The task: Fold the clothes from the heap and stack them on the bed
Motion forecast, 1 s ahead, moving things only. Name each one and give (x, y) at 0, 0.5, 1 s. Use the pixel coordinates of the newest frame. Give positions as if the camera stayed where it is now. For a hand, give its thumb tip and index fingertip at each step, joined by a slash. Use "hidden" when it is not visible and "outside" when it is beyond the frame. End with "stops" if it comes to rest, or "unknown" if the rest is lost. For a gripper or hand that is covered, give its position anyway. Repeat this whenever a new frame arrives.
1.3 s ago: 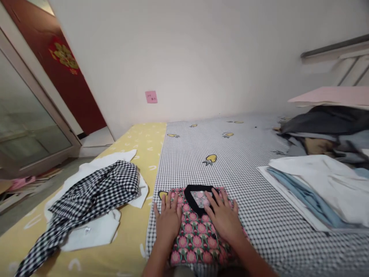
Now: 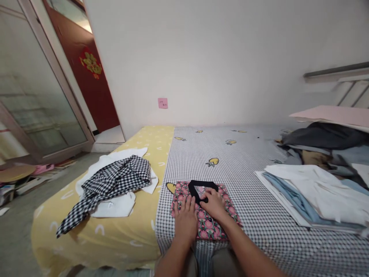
right hand: (202, 202)/(201, 199) (201, 199)/(202, 199) (226, 213)/(218, 203)

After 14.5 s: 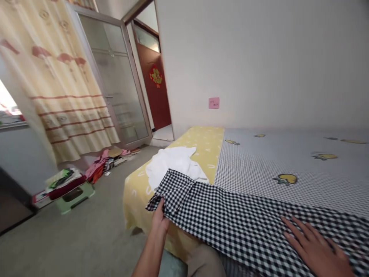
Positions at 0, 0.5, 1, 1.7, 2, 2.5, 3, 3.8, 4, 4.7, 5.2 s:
black and white checkered trousers: (248, 223) (227, 203) (224, 207) (253, 217) (238, 215) (254, 219) (239, 213) (243, 208) (242, 208) (238, 212) (242, 212)

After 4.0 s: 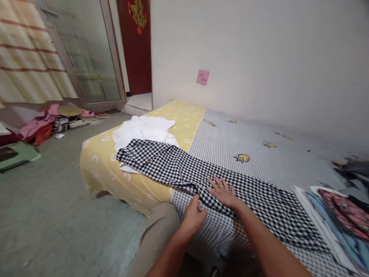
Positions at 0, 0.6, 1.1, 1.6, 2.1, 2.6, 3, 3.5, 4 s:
black and white checkered trousers: (205, 178) (201, 181) (204, 181) (200, 181) (203, 181) (203, 180) (203, 180) (199, 180) (194, 177)
left hand: (204, 210)/(203, 199) (207, 212)/(201, 219) (217, 225)/(209, 220) (207, 222)/(199, 239) (209, 220)/(203, 208) (237, 236)/(224, 230) (228, 209)/(223, 227) (218, 224)/(216, 233) (218, 179)/(216, 169)

